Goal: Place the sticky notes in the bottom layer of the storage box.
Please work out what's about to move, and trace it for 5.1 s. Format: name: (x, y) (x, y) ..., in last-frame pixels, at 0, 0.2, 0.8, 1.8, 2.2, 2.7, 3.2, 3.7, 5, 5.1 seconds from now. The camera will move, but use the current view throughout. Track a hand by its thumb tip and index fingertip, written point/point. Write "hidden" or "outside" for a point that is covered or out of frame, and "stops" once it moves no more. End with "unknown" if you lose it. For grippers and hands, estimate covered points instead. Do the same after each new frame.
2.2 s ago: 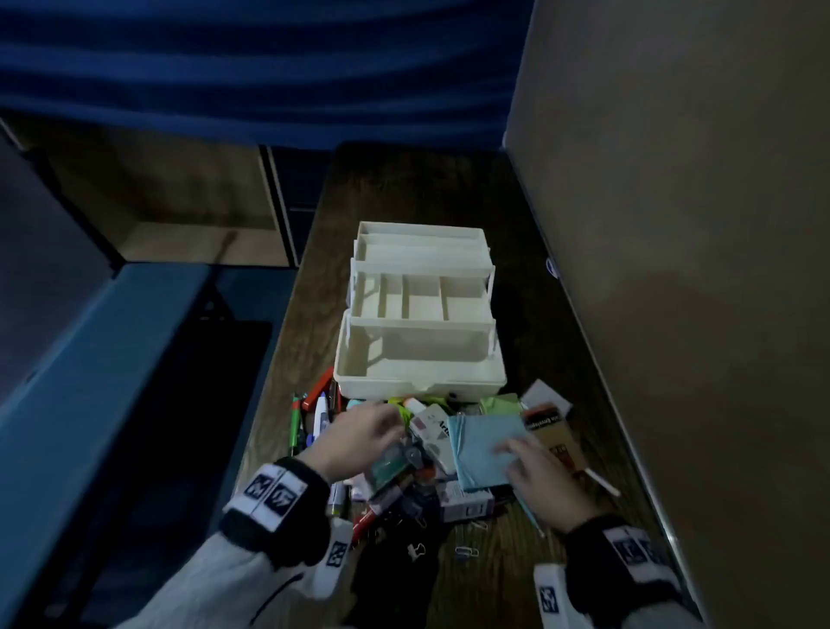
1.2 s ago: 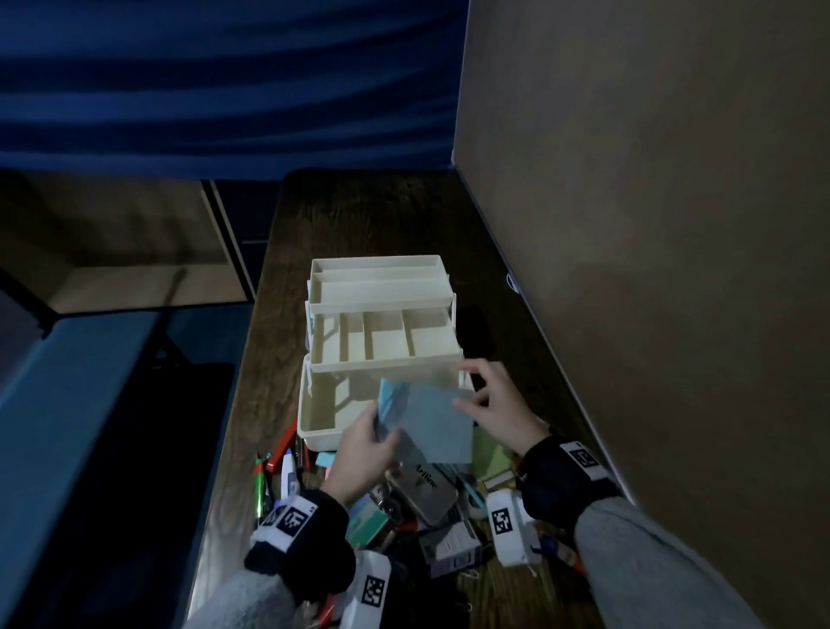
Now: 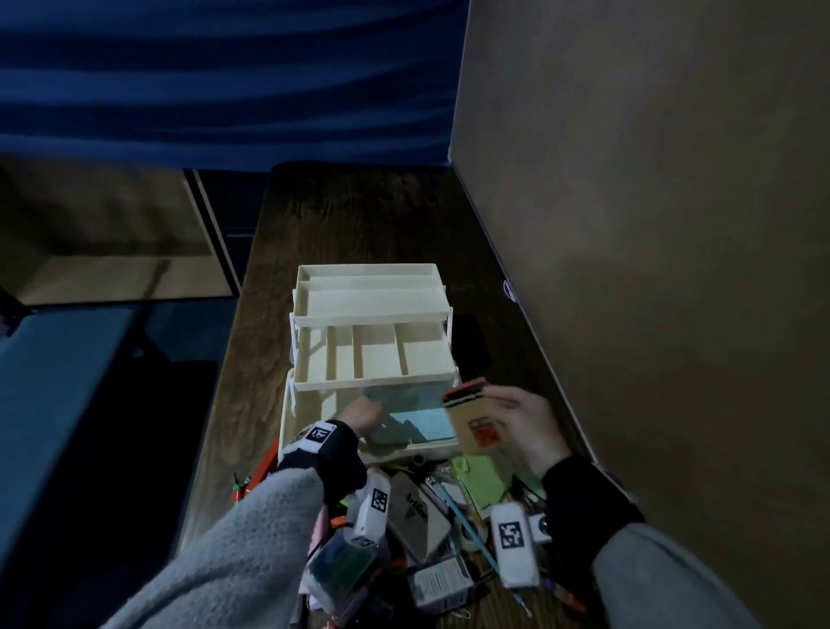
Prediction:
light blue sticky note pad: (409, 415) (392, 416) stops
brown notepad with red label: (475, 418) (426, 415) (423, 411) (426, 423) (426, 423) (426, 423) hidden hidden hidden hidden
white Artline stamp pad case: (416, 516) (416, 516) (416, 516) (401, 508) (421, 480) (422, 404) (426, 397) (431, 400) stops
green sticky note pad: (482, 479) (482, 479) (482, 479) (482, 479) hidden hidden hidden hidden (477, 494) (476, 495)
left hand: (382, 403)/(386, 417) (379, 410)/(382, 404) (408, 417)/(404, 404) (329, 436)/(343, 434) (303, 448)/(321, 446) (277, 474)/(297, 472) (269, 486)/(289, 484) (268, 502)/(290, 499) (451, 485)/(436, 477) (453, 486)/(437, 473)
right hand: (489, 409)/(482, 391) (445, 411)/(433, 394) (434, 510)/(434, 488) (400, 556)/(419, 497) (439, 475)/(446, 478) (433, 408)/(419, 400) (410, 425)/(403, 428) (392, 419)/(412, 407) (465, 491)/(487, 462) (469, 494)/(489, 468)

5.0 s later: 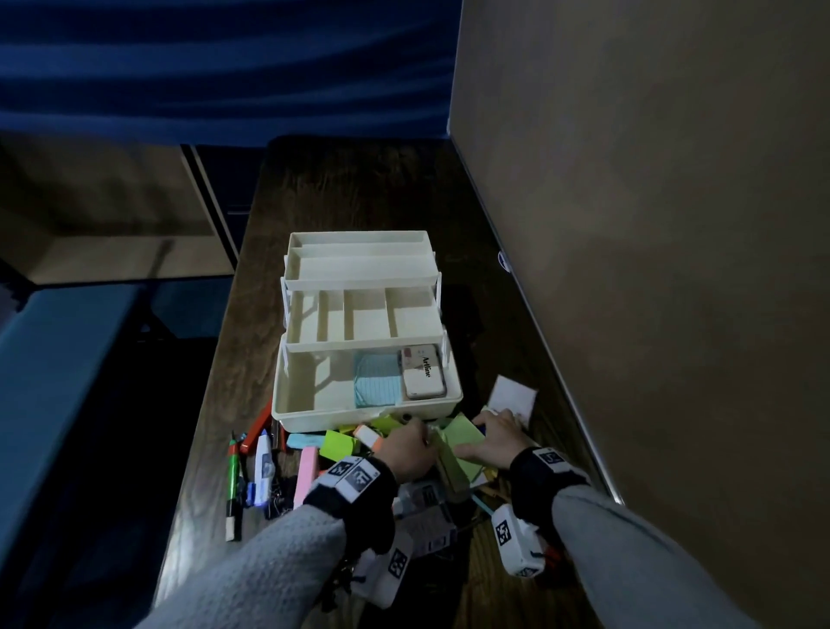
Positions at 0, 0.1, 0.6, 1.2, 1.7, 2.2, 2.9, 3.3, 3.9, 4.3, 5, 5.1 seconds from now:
green sticky note pad: (460, 447) (460, 449) (448, 447) (354, 415) (387, 394) (343, 405) hidden hidden hidden hidden hidden hidden
white sticky note pad: (512, 401) (512, 401) (512, 401) (506, 400) (412, 417) (363, 437) (345, 382) (376, 371) stops
left hand: (437, 440)/(423, 434) (439, 441)/(425, 431) (434, 452)/(421, 439) (335, 417)/(336, 416) (377, 399)/(379, 403) (365, 431)/(357, 412) (326, 377)/(330, 373) (354, 374)/(365, 366) (357, 370)/(367, 364) (362, 374)/(363, 360) (353, 374)/(361, 367) (354, 373)/(362, 365)
right hand: (451, 447)/(474, 422) (455, 450)/(476, 428) (456, 430)/(451, 416) (505, 415)/(520, 386) (421, 410)/(412, 394) (356, 485)/(356, 380) (359, 409)/(384, 353) (405, 381)/(397, 381) (379, 393)/(376, 397) (383, 393)/(376, 392) (390, 395)/(382, 399) (383, 395)/(383, 398)

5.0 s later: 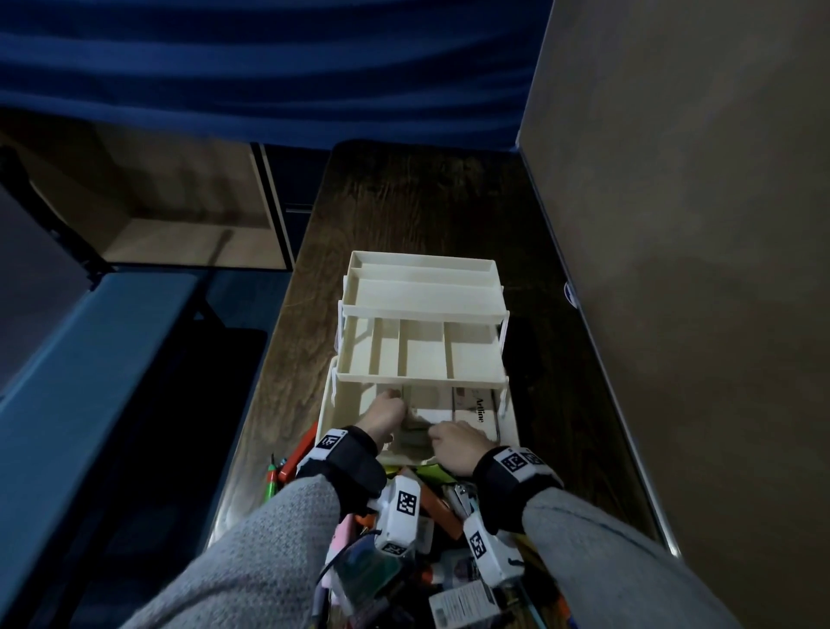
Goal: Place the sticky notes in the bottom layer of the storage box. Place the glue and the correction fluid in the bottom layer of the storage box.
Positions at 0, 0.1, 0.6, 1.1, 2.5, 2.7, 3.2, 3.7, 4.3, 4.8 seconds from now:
small white and purple carton: (464, 606) (464, 606) (464, 606) (464, 606) (464, 606) (465, 602) (463, 521) (472, 432) (461, 432) (472, 440)
left hand: (402, 409)/(409, 401) (403, 408)/(412, 399) (410, 390)/(418, 394) (415, 400)/(417, 413) (358, 501)/(373, 509) (341, 499)/(356, 509) (331, 504)/(346, 512) (404, 543)/(413, 519) (410, 559)/(418, 532) (406, 533)/(411, 523)
right hand: (440, 439)/(429, 440) (432, 438)/(430, 438) (424, 438)/(429, 444) (446, 428)/(446, 438) (522, 557)/(510, 560) outside/(467, 589) (473, 560)/(475, 520) (483, 422)/(479, 431) (461, 440)/(467, 436) (477, 440)/(465, 434)

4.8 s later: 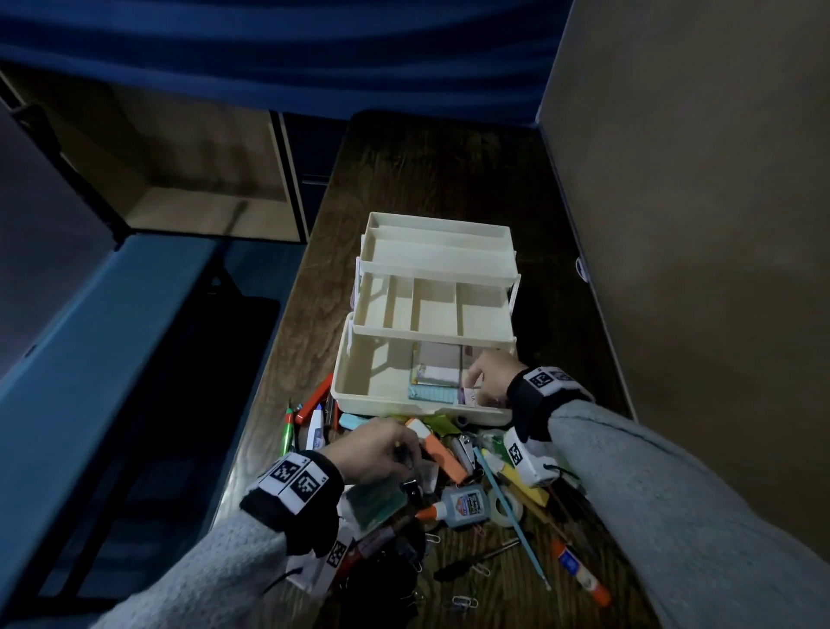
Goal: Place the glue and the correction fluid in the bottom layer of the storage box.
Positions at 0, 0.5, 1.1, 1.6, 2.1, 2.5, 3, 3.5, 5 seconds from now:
small clear grey stapler: (409, 472) (469, 377) (489, 382) (482, 388) stops
small white glue bottle with orange cap: (420, 477) (420, 477) (420, 477) (420, 477) (420, 477) (420, 477) (409, 473) (456, 445) (556, 477)
clear plastic box with green label: (375, 503) (375, 503) (375, 503) (375, 503) (375, 503) (374, 503) (367, 480) (278, 488) hidden
orange highlighter: (438, 451) (438, 451) (438, 451) (438, 451) (438, 451) (438, 451) (438, 451) (438, 451) (416, 490)
left hand: (412, 471)/(417, 463) (455, 381)/(455, 373) (466, 376)/(478, 381) (328, 414)/(348, 415) (297, 463)/(311, 472) (371, 486)/(356, 457) (380, 501)/(365, 455) (290, 499)/(276, 461) (413, 469)/(423, 459)
right hand: (482, 395)/(471, 391) (514, 389)/(504, 387) (546, 411)/(533, 412) (507, 457)/(497, 462) (471, 485)/(464, 493) (450, 476)/(436, 463) (413, 491)/(414, 452) (448, 457)/(466, 449) (548, 494)/(550, 491)

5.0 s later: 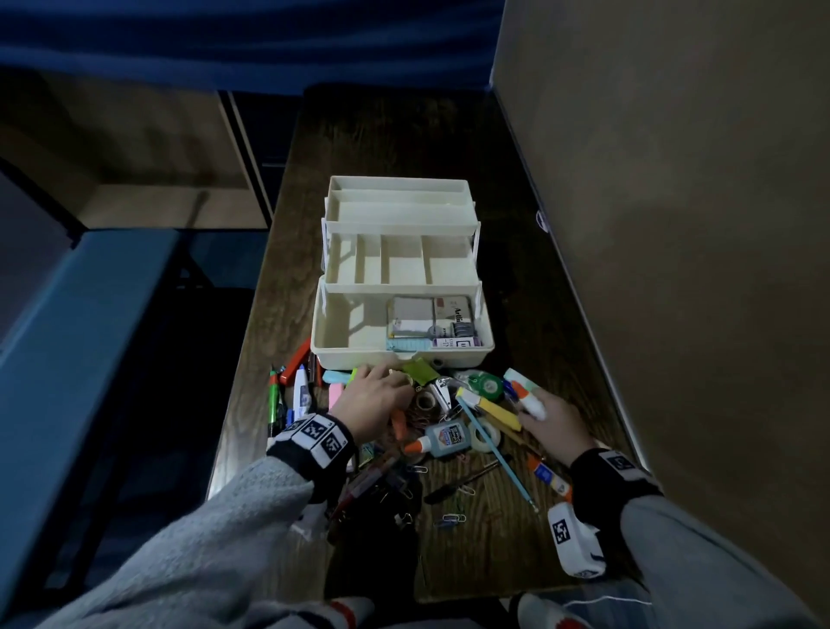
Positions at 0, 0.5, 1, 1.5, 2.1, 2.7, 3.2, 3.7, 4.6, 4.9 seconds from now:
small white glue bottle with orange cap: (527, 401) (477, 397) (446, 326) (421, 311) (446, 297) stops
blue-grey glue bottle with orange cap: (444, 438) (451, 438) (456, 432) (385, 342) (443, 320) (439, 322) (450, 312) stops
orange highlighter: (399, 423) (391, 401) stops
left hand: (396, 410)/(404, 400) (444, 460)/(446, 416) (439, 422)/(442, 408) (376, 346)/(381, 322) (424, 332)/(443, 296) (429, 316)/(423, 319) (427, 319)/(431, 308) (427, 320)/(431, 313) (345, 415)/(351, 422) (314, 407)/(319, 412)
right hand: (520, 416)/(522, 414) (467, 407)/(477, 397) (450, 333)/(446, 312) (435, 335)/(423, 312) (459, 317)/(453, 306) (445, 326)/(440, 334) (444, 321)/(439, 310) (442, 325)/(441, 311) (460, 432)/(452, 440) (459, 437)/(453, 445)

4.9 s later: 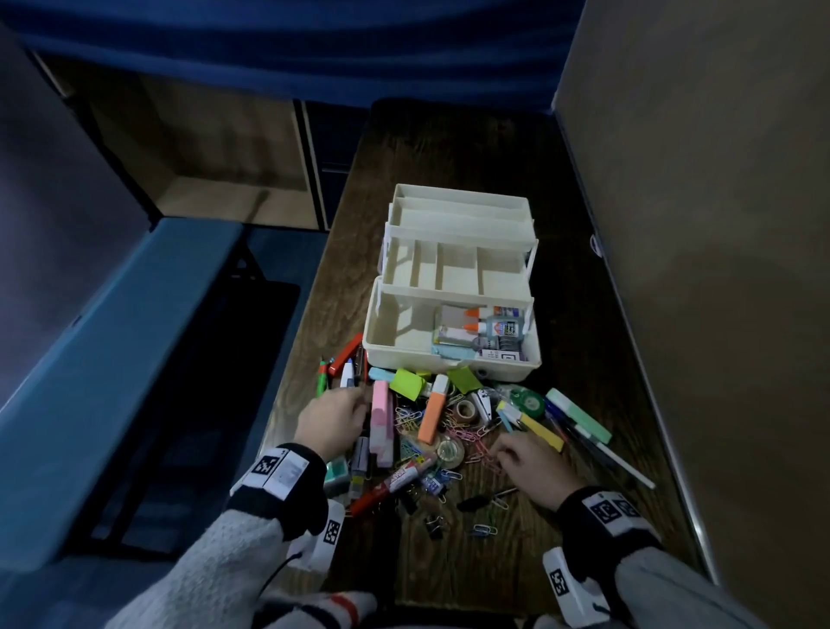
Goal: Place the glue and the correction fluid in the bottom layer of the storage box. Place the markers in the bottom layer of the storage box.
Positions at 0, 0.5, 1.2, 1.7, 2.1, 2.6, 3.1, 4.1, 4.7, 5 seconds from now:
clear plastic box with green label: (336, 472) (318, 471) (426, 313) (425, 323) (430, 309) (431, 315) (424, 315) stops
red utility knife: (345, 355) (345, 355) (345, 355) (345, 355) (345, 355) (345, 355) (345, 355) (345, 355) (359, 336) hidden
left hand: (361, 399)/(364, 405) (334, 445)/(326, 417) (431, 331)/(417, 316) (424, 336)/(401, 316) (431, 317)/(410, 310) (432, 329)/(425, 312) (411, 318)/(422, 313) (332, 406)/(335, 407) (365, 335)/(348, 337) (349, 331)/(348, 325)
right hand: (498, 448)/(491, 456) (424, 431)/(412, 413) (496, 436)/(481, 437) (513, 433)/(502, 440) (511, 414)/(496, 412) (515, 384)/(508, 368) (528, 390)/(515, 384) (509, 456)/(501, 465) (464, 431)/(457, 441) (437, 407)/(433, 420)

